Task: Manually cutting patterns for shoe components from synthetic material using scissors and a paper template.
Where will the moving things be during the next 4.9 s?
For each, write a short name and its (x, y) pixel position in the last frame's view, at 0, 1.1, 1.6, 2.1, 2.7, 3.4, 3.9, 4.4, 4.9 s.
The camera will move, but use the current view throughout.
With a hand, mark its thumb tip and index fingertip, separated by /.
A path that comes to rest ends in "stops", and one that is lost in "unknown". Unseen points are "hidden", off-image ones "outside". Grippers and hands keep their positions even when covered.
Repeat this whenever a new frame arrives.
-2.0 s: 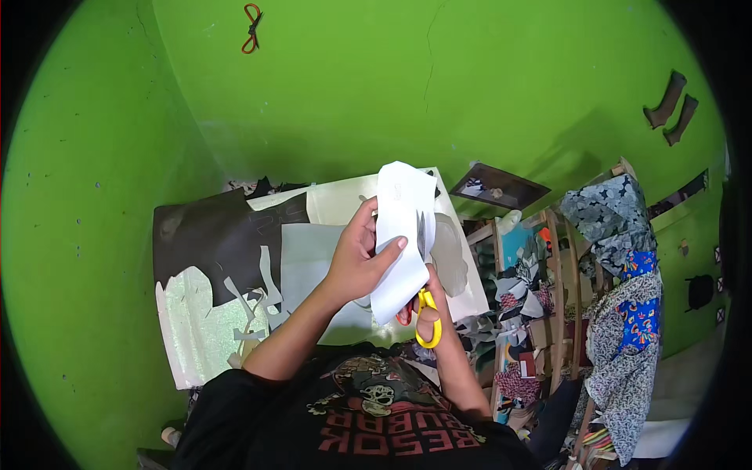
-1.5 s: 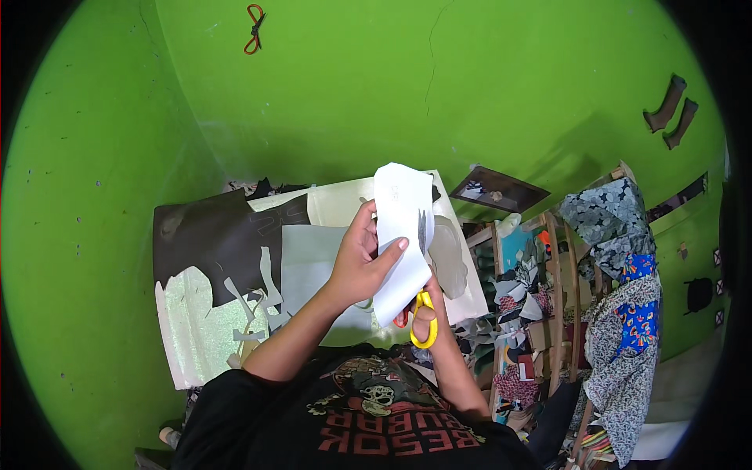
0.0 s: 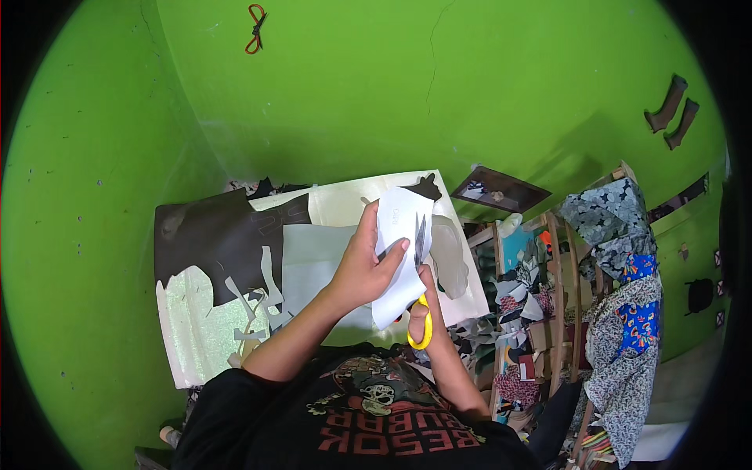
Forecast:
yellow and red handled scissors: (421, 296) (420, 296) (424, 292) (420, 283) stops
light gray insole cutout: (401, 253) (402, 255) (407, 258) (398, 256) (391, 264) (391, 266) (389, 272) stops
left hand: (408, 243)/(396, 201) (408, 245)/(395, 204) (414, 252)/(404, 214) (407, 239)/(396, 201) (404, 236)/(389, 194) (409, 240)/(390, 191) (406, 243)/(388, 195) (408, 248)/(395, 200) (409, 234)/(411, 232)
right hand: (405, 300)/(409, 277) (401, 297)/(408, 282) (411, 294)/(416, 274) (405, 298)/(413, 280) (397, 304)/(406, 277) (419, 309)/(406, 272) (409, 311)/(405, 279) (399, 300)/(411, 279) (403, 296)/(411, 276)

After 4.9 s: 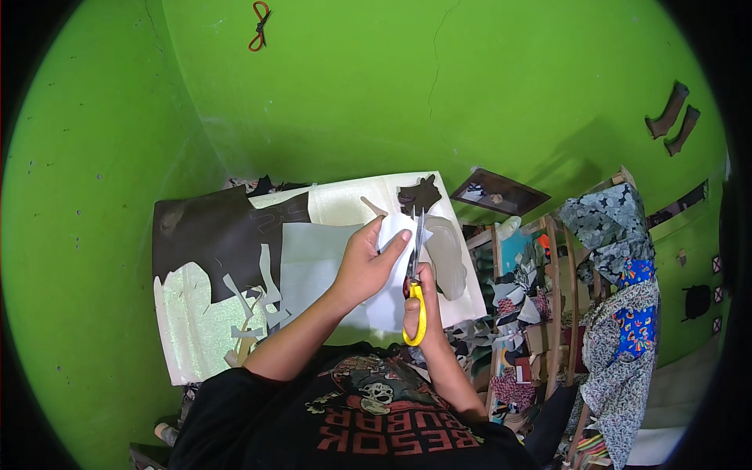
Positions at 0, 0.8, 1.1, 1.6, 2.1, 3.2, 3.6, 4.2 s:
yellow and red handled scissors: (414, 282) (412, 280) (413, 280) (417, 279) (432, 274) (379, 304) (379, 306) (424, 292)
light gray insole cutout: (390, 273) (376, 280) (370, 284) (366, 290) (372, 256) (348, 325) (356, 314) (390, 261)
left hand: (409, 234)/(411, 232) (404, 240)/(403, 237) (407, 245)/(404, 244) (408, 255)/(408, 255) (344, 208)/(369, 204) (345, 320)/(345, 306) (352, 319)/(355, 304) (390, 270)/(384, 256)
right hand: (402, 296)/(410, 276) (399, 292)/(403, 278) (401, 293)/(404, 277) (413, 291)/(406, 278) (406, 287)/(415, 264) (364, 312)/(371, 302) (367, 319)/(372, 303) (410, 299)/(420, 288)

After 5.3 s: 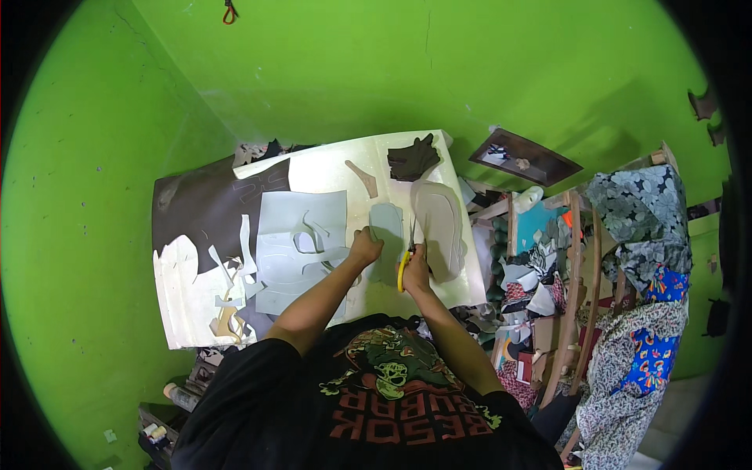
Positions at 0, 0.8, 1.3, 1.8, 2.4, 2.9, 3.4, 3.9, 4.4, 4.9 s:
yellow and red handled scissors: (409, 250) (399, 233) (399, 217) (388, 210) (400, 225) (400, 279) (374, 301) (336, 293) (340, 287) (333, 288)
curled gray offcut strips: (309, 235) (309, 235) (309, 235) (309, 235) (314, 234) (340, 267) (300, 274) (266, 292) (262, 291) (285, 330)
left hand: (379, 242)/(367, 229) (375, 238)/(364, 223) (365, 227)/(356, 208) (364, 229)/(360, 222) (349, 243)/(336, 212) (337, 284)/(338, 249) (283, 281)/(290, 276) (275, 296)/(268, 296) (271, 295)/(272, 291) (287, 342)/(295, 329)
right hand: (398, 262)/(414, 248) (397, 245)/(405, 228) (394, 229)/(403, 212) (387, 223)/(392, 206) (400, 238)/(402, 228) (400, 285)/(402, 273) (375, 304)/(383, 292) (340, 301)/(351, 283) (348, 297)/(362, 282) (346, 268)/(355, 248)

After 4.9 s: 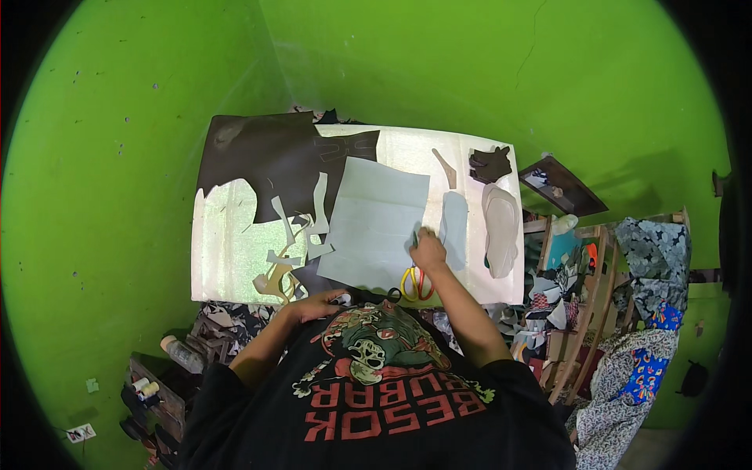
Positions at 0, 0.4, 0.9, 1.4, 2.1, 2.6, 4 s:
curled gray offcut strips: (341, 298) (319, 287) (326, 256) (283, 254) hidden hidden hidden
left hand: (342, 311)/(351, 299) (326, 294)/(331, 283) (332, 244)/(333, 251) (273, 246)/(263, 241) (200, 338)/(197, 314) (235, 415)/(224, 410) (327, 271)/(326, 256)
right hand: (412, 249)/(423, 231) (412, 223)/(404, 212) (360, 242)/(358, 237) (312, 235)/(321, 217) (314, 268)/(310, 251) (319, 270)/(319, 255) (415, 297)/(433, 277)

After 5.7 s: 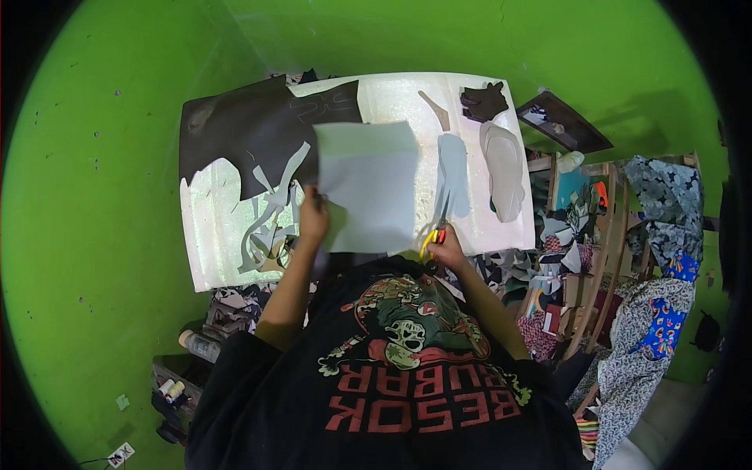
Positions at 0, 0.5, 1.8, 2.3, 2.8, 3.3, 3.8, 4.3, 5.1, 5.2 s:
yellow and red handled scissors: (438, 228) (444, 230) (401, 205) (439, 189) (395, 199) (388, 203) (405, 209) (415, 191) (448, 225) (442, 229)
light gray rectangular sheet: (368, 188) (358, 189) (389, 184) (399, 160) (392, 192) (381, 182) (385, 189) (378, 164) (392, 171) (389, 171)
left hand: (324, 198)/(319, 190) (328, 208)/(318, 199) (352, 167)/(343, 167) (346, 140)/(340, 143) (360, 189)/(358, 167) (343, 180)/(325, 156) (352, 252)/(346, 235) (335, 213)/(335, 198) (344, 214)/(346, 210) (328, 223)/(323, 217)
right hand: (428, 244)/(435, 231) (425, 239)/(428, 225) (431, 233)/(442, 228) (455, 215)/(461, 208) (433, 232)/(434, 223) (426, 222)/(429, 215) (427, 232)/(427, 221) (433, 199)/(435, 182) (456, 219)/(459, 209) (451, 224)/(451, 215)

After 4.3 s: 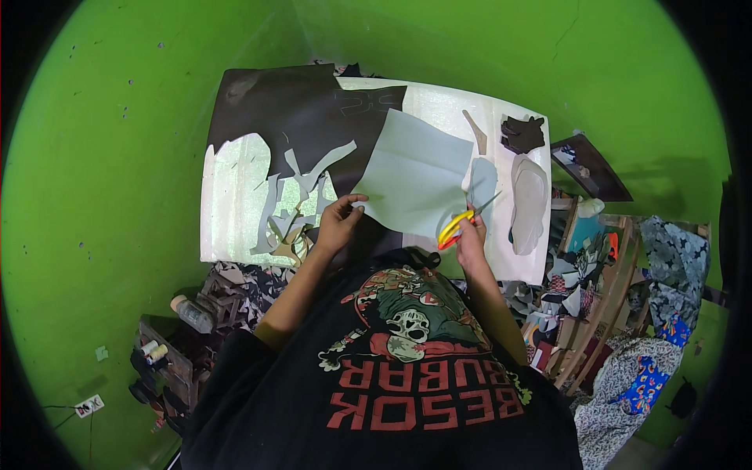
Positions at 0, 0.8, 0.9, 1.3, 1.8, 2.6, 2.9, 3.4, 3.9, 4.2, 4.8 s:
yellow and red handled scissors: (469, 216) (483, 246) (479, 247) (457, 257) (460, 248) (471, 242) (466, 242) (465, 244) (463, 244) (457, 252) (439, 260)
light gray rectangular sheet: (414, 173) (424, 183) (420, 182) (420, 182) (420, 182) (396, 192) (398, 187) (375, 177) (386, 175) (386, 177) (396, 176)
left hand: (362, 211)/(364, 197) (369, 214)/(371, 210) (351, 219)/(346, 212) (358, 240)/(341, 221) (364, 232)/(355, 221) (343, 223)/(345, 219) (354, 221)/(352, 214) (336, 223)/(340, 216) (366, 231)/(369, 232) (359, 229)/(360, 232) (380, 226)/(383, 231)
right hand: (458, 218)/(463, 202) (475, 242)/(479, 233) (469, 246)/(471, 237) (439, 261)/(451, 258) (447, 255)/(457, 249) (462, 243)/(462, 230) (462, 244)/(456, 234) (452, 259)/(455, 243) (450, 260)/(455, 246) (452, 268)/(452, 256) (433, 272)/(434, 263)

